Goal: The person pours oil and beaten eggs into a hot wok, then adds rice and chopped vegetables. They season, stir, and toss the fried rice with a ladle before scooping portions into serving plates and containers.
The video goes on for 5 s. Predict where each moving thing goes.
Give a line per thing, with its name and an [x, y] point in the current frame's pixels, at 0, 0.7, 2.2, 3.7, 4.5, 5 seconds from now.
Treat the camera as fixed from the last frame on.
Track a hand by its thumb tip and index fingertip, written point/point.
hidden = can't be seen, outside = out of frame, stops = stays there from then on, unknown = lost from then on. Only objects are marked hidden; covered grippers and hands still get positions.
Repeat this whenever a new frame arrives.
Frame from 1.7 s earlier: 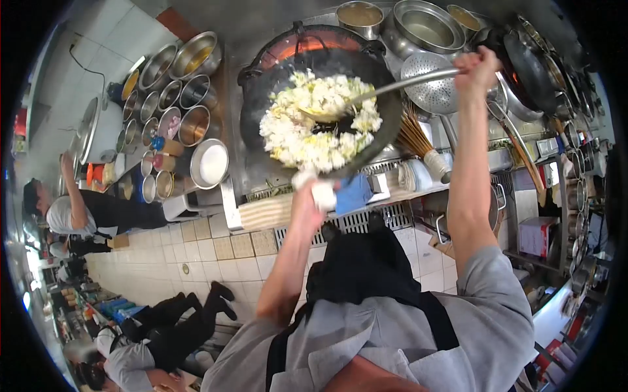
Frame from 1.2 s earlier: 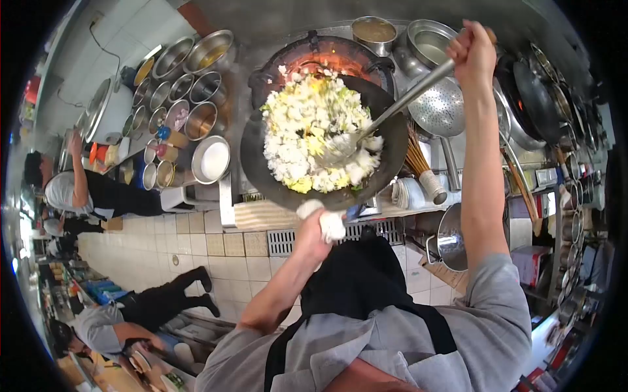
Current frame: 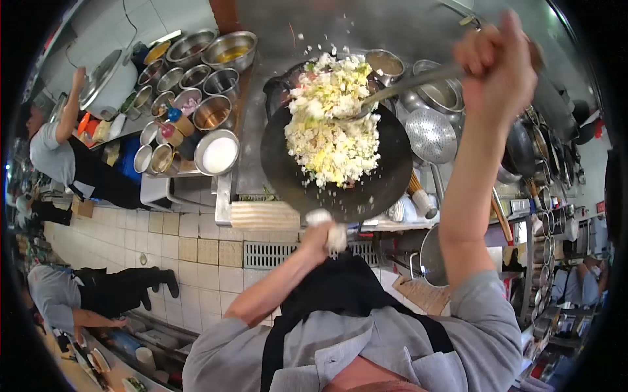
black wok: [337, 157] [334, 148] [323, 129] [340, 107] [342, 100] [342, 100]
long metal ladle: [412, 84] [382, 78] [362, 128] [366, 82] [358, 74] [372, 71]
white cloth: [331, 232] [327, 224] [326, 184] [316, 170] [292, 251] [287, 240]
left hand: [336, 214]/[338, 210] [330, 213]/[332, 209] [328, 183]/[331, 183] [320, 163]/[320, 165] [295, 245]/[290, 241] [291, 231]/[283, 226]
right hand: [488, 26]/[476, 59] [430, 19]/[428, 45] [398, 78]/[401, 96] [382, 37]/[386, 55] [360, 21]/[363, 32] [388, 16]/[388, 30]

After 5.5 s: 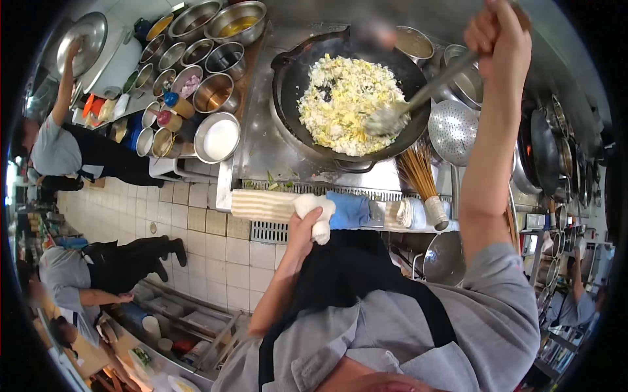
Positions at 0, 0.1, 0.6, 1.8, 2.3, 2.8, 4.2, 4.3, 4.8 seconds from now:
black wok: [350, 96] [350, 96] [363, 108] [353, 162] [348, 135] [349, 133] [340, 180] [338, 153] [346, 137]
long metal ladle: [432, 86] [417, 85] [393, 83] [466, 117] [406, 161] [398, 128] [443, 180] [387, 193] [390, 138]
white cloth: [317, 214] [324, 206] [340, 171] [325, 229] [334, 186] [336, 197] [322, 240] [330, 197] [337, 195]
left hand: [320, 208]/[319, 200] [327, 199]/[328, 193] [336, 155]/[346, 163] [328, 211]/[332, 210] [334, 187]/[340, 186] [337, 198]/[339, 193] [328, 224]/[332, 218] [333, 194]/[338, 195] [333, 191]/[339, 191]
right hand: outside/[474, 18] [445, 17]/[452, 35] [451, 20]/[457, 41] [575, 77]/[550, 102] [452, 103]/[456, 134] [423, 72]/[432, 103] [539, 131]/[521, 174] [423, 136]/[427, 164] [433, 77]/[431, 104]

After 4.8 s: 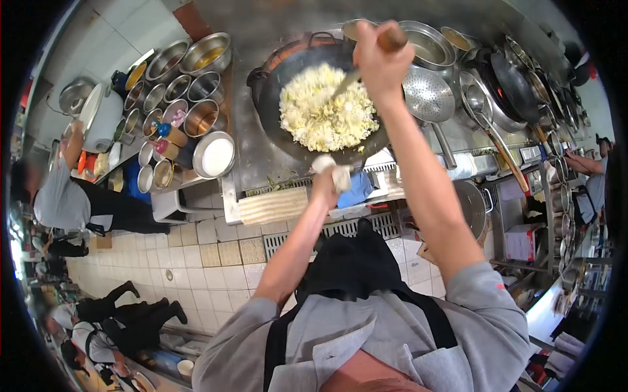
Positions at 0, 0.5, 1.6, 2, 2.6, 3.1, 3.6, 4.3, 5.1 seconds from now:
black wok: [325, 105] [330, 120] [321, 98] [323, 83] [323, 83] [323, 83] [323, 83] [331, 88] [336, 138]
long metal ladle: [353, 76] [361, 45] [360, 19] [361, 50] [329, 47] [343, 46] [360, 59] [367, 60] [372, 53]
white cloth: [335, 172] [334, 199] [322, 161] [301, 179] [293, 197] stops
left hand: [330, 169]/[336, 168] [330, 189]/[334, 187] [320, 155]/[325, 154] [302, 165]/[296, 163] [299, 217]/[276, 199] [301, 257]/[284, 249] [317, 223]/[307, 215] [354, 139]/[346, 141] [373, 203]/[362, 211]
right hand: [365, 23]/[372, 42] outside/[386, 9] unknown

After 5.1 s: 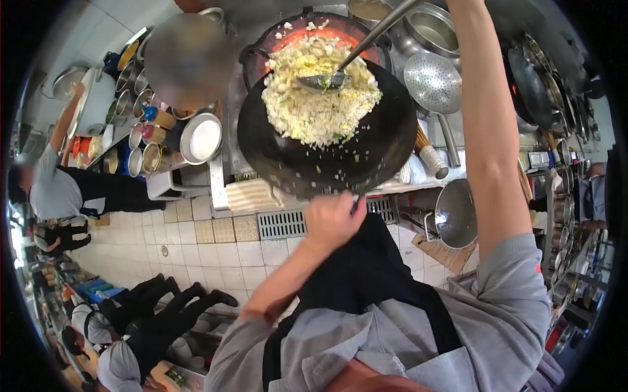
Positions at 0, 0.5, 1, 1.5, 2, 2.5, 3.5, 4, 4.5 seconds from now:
black wok: [327, 129] [323, 102] [321, 83] [319, 69] stops
long metal ladle: [373, 35] [375, 38] [378, 41] [381, 46] [338, 32] [338, 39] [321, 161] [321, 161] [339, 118]
white square dish: hidden hidden hidden hidden outside outside outside outside [211, 387]

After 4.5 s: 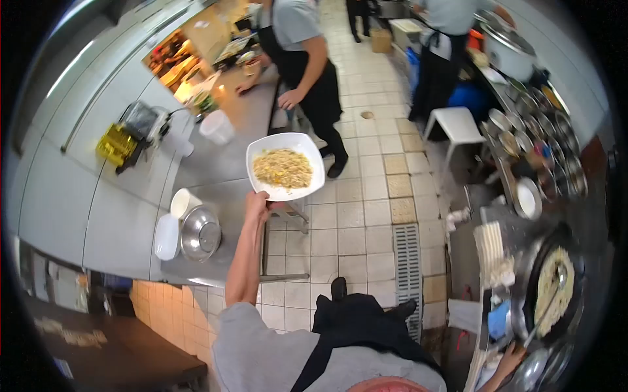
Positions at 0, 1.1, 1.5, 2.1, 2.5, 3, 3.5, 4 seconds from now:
long metal ladle: [543, 314] [557, 328] [558, 341] [548, 327] [554, 315] [562, 306] [586, 298] hidden
white square dish: [286, 167] [582, 274] [585, 259] [440, 215] [240, 192] [218, 186] [231, 196] hidden
left hand: [268, 194]/[269, 187] [586, 247]/[582, 248] [584, 232]/[580, 232] [393, 225]/[395, 218] [245, 215]/[243, 208] [220, 206]/[228, 207] [334, 227]/[332, 229] [414, 279]/[410, 275]
right hand: [515, 345]/[523, 346] [522, 358]/[528, 356] [516, 380]/[527, 376] [537, 362]/[536, 351] [555, 334]/[559, 330] [570, 319]/[569, 317] unknown

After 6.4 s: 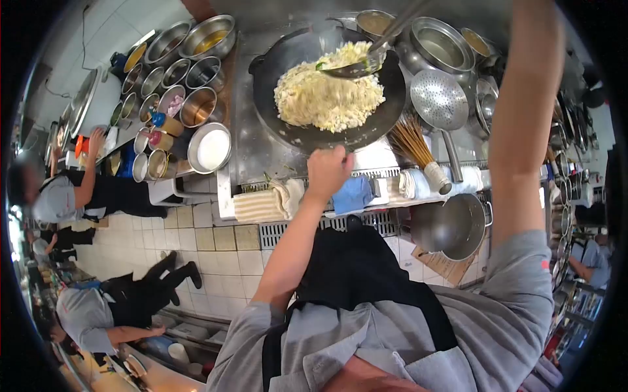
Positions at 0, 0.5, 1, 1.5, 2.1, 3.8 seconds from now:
long metal ladle: hidden [404, 63] [348, 64] [388, 74] [357, 60] [378, 34]

